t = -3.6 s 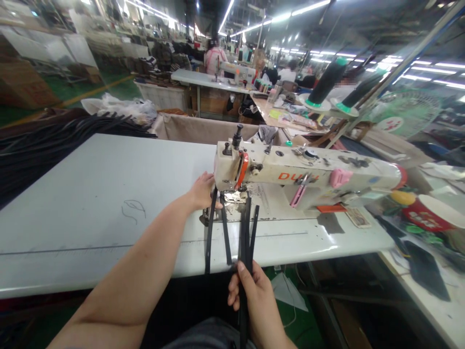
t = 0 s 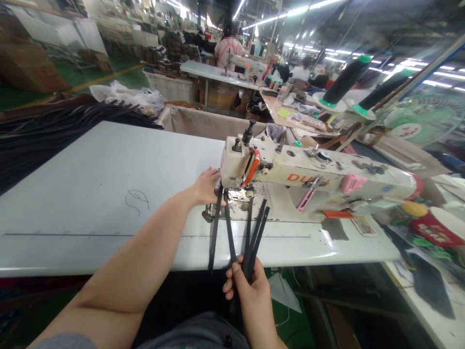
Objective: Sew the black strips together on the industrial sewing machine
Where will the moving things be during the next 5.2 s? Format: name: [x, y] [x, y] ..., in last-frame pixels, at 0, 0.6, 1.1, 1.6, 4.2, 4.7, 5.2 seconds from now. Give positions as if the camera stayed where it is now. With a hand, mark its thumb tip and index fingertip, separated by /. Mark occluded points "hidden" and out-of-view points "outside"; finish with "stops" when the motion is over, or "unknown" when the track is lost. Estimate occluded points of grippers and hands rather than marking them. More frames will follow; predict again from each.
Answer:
long black strip: hidden [218, 225] [216, 217] [215, 209] [210, 216] [212, 217] [215, 203]
bunch of black strips: [249, 260] [250, 263] [254, 263] [252, 265] [241, 268] stops
right hand: [234, 260]/[239, 261] [246, 270]/[242, 269] [247, 269]/[243, 266] [249, 267]/[240, 268] [243, 271]/[230, 272] [242, 275]/[232, 284] [240, 277]/[230, 283]

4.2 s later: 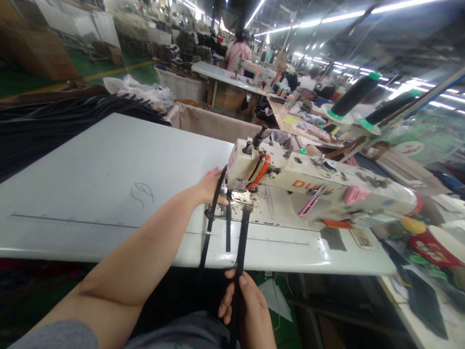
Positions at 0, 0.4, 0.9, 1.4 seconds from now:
long black strip: [211, 215] [213, 216] [217, 203] hidden
right hand: [242, 272]/[228, 273] [240, 276]/[229, 284] [237, 278]/[227, 283] [235, 278]/[227, 276]

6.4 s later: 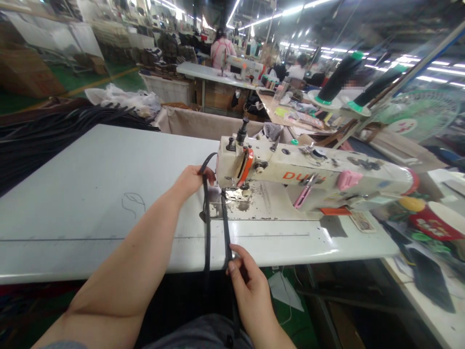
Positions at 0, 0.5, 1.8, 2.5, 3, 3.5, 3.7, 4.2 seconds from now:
long black strip: [207, 208] [207, 216] [212, 214] [216, 208] [219, 207] [216, 207] [215, 207] [205, 207]
bunch of black strips: [229, 257] [228, 252] [226, 232] [225, 209] hidden hidden hidden hidden
left hand: [207, 179]/[212, 182] [224, 182]/[226, 175] [220, 204]/[224, 175] [221, 205]/[225, 175] [221, 199]/[222, 176] unknown
right hand: [231, 261]/[230, 248] [229, 258]/[228, 247] [249, 233]/[247, 229] [252, 227]/[248, 226] stops

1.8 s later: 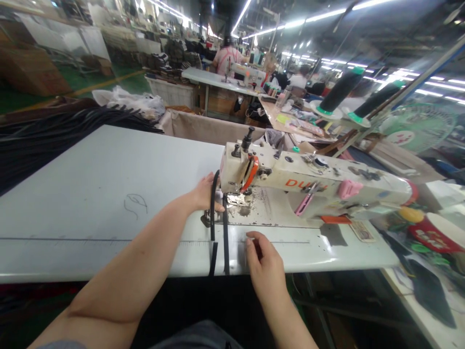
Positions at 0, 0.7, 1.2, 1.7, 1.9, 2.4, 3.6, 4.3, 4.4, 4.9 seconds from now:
long black strip: [212, 218] [217, 212] [219, 212] [217, 211] [215, 211] [207, 211] [182, 248] [215, 270] [216, 267] [218, 268]
bunch of black strips: [226, 238] [226, 214] hidden hidden hidden hidden hidden hidden hidden hidden

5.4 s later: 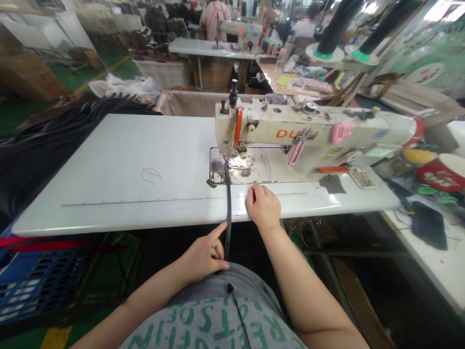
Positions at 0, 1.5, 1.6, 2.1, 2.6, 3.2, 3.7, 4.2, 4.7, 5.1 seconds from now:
long black strip: [229, 211] [249, 196] [250, 196] [252, 200] [252, 201] [253, 202] [240, 212] [231, 208] [231, 204] [232, 203]
left hand: [228, 268]/[226, 223] [251, 188]/[244, 185] [251, 187]/[243, 182] [250, 186]/[239, 187] [252, 187]/[240, 188] [251, 187]/[241, 187] [241, 188]/[239, 188] [217, 177]/[225, 176] [215, 181]/[230, 172] [215, 181]/[229, 173]
right hand: [252, 190]/[250, 190] [270, 227]/[265, 226] [270, 227]/[269, 222] [277, 220]/[270, 233] [278, 222]/[271, 236] [280, 230]/[271, 236] [256, 247]/[254, 245] [228, 232]/[228, 244] [229, 228]/[227, 240] [229, 228]/[228, 240]

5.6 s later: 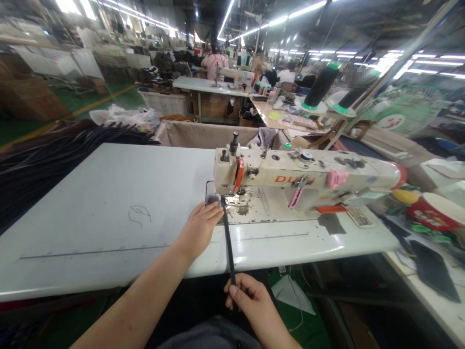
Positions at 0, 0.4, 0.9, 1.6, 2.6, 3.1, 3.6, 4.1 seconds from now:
right hand: [228, 285]/[227, 294] [227, 279]/[224, 281] [229, 293]/[221, 312] [228, 305]/[219, 326] [227, 292]/[219, 300] unknown

